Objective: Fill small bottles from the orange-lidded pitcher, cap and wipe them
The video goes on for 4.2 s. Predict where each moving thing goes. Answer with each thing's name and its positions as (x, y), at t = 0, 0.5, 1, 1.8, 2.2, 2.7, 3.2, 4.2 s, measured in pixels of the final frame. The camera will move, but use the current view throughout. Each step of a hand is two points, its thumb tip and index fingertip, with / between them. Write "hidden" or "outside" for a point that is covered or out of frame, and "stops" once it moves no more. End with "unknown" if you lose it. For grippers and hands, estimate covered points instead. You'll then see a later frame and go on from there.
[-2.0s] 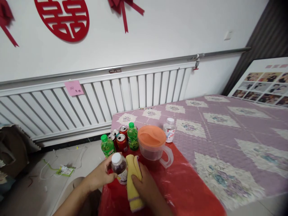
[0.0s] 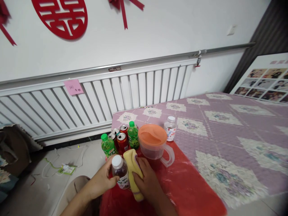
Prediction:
folded yellow cloth: (134, 174) (135, 178) (134, 176) (132, 170) (136, 171) (120, 154) (117, 149) (130, 166)
right hand: (136, 174)/(133, 158) (136, 173)/(134, 156) (136, 175)/(134, 158) (133, 175)/(134, 157) (137, 172)/(137, 154) (131, 165)/(120, 149) (126, 156)/(118, 144) (130, 165)/(129, 149)

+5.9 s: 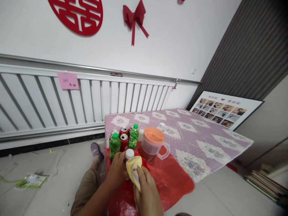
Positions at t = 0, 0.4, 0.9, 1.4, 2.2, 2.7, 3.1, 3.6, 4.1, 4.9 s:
folded yellow cloth: (134, 170) (139, 167) (133, 174) (139, 162) (132, 174) (141, 165) (139, 167) (143, 176) (137, 181) (139, 172)
right hand: (141, 186)/(135, 167) (143, 170)/(140, 154) (140, 191)/(134, 171) (143, 167)/(139, 152) (140, 192)/(132, 171) (144, 166)/(142, 151) (143, 172)/(140, 155) (144, 173)/(149, 156) (137, 173)/(135, 154) (140, 167)/(142, 150)

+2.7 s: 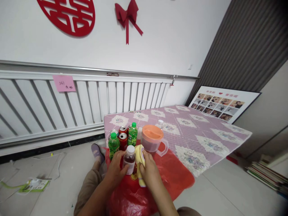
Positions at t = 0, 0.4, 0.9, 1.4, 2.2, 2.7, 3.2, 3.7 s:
folded yellow cloth: (140, 162) (138, 165) (143, 173) (138, 178) (139, 169) (137, 177) (137, 176) (137, 172)
left hand: (125, 165)/(127, 152) (129, 163)/(128, 146) (130, 167)/(128, 150) (129, 167)/(128, 150) (131, 165)/(126, 151) (125, 167)/(126, 151) (128, 166)/(126, 151) (130, 166)/(127, 150)
right hand: (143, 164)/(140, 148) (142, 169)/(138, 153) (143, 170)/(147, 153) (137, 171)/(134, 152) (139, 165)/(140, 148) (137, 170)/(138, 153) (137, 169)/(139, 153) (139, 167)/(141, 150)

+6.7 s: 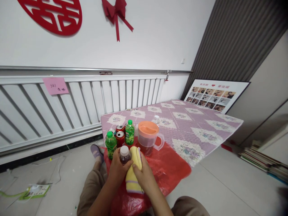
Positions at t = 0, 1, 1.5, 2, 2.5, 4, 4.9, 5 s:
folded yellow cloth: (134, 170) (133, 166) (133, 174) (134, 167) (134, 170) (134, 155) (135, 176) (134, 176)
left hand: (129, 160)/(121, 149) (127, 161)/(121, 146) (124, 163)/(123, 146) (126, 161)/(122, 148) (126, 162)/(122, 148) (128, 161)/(123, 147) (125, 163)/(123, 147) (126, 162)/(123, 147)
right hand: (135, 164)/(139, 149) (135, 161)/(139, 146) (134, 166)/(135, 153) (135, 162)/(138, 147) (136, 165)/(139, 150) (137, 156)/(131, 142) (136, 168)/(136, 156) (137, 166)/(137, 154)

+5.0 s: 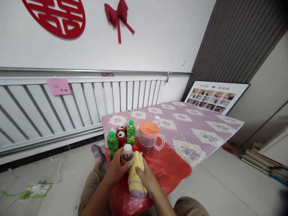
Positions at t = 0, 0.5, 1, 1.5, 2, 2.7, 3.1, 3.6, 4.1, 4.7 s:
folded yellow cloth: (136, 175) (136, 170) (135, 173) (137, 166) (134, 172) (134, 172) (135, 163) (135, 172) (135, 169) (135, 164)
right hand: (138, 166)/(139, 153) (138, 163)/(141, 151) (136, 165)/(139, 153) (138, 161)/(142, 147) (135, 165)/(137, 152) (135, 164)/(137, 153) (136, 158)/(141, 143) (136, 164)/(138, 151) (136, 163)/(140, 149) (136, 161)/(138, 145)

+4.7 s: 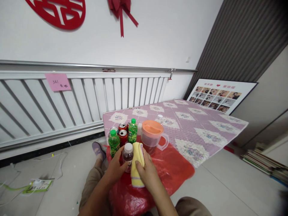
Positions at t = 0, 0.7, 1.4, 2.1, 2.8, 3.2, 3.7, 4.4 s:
folded yellow cloth: (137, 165) (128, 165) (137, 177) (138, 172) (137, 167) (136, 171) (137, 166) (138, 170)
right hand: (138, 161)/(141, 145) (133, 180)/(123, 164) (138, 168)/(141, 156) (139, 164)/(142, 152) (138, 163)/(144, 148) (137, 165)/(139, 152) (139, 161)/(144, 147) (140, 169)/(140, 152)

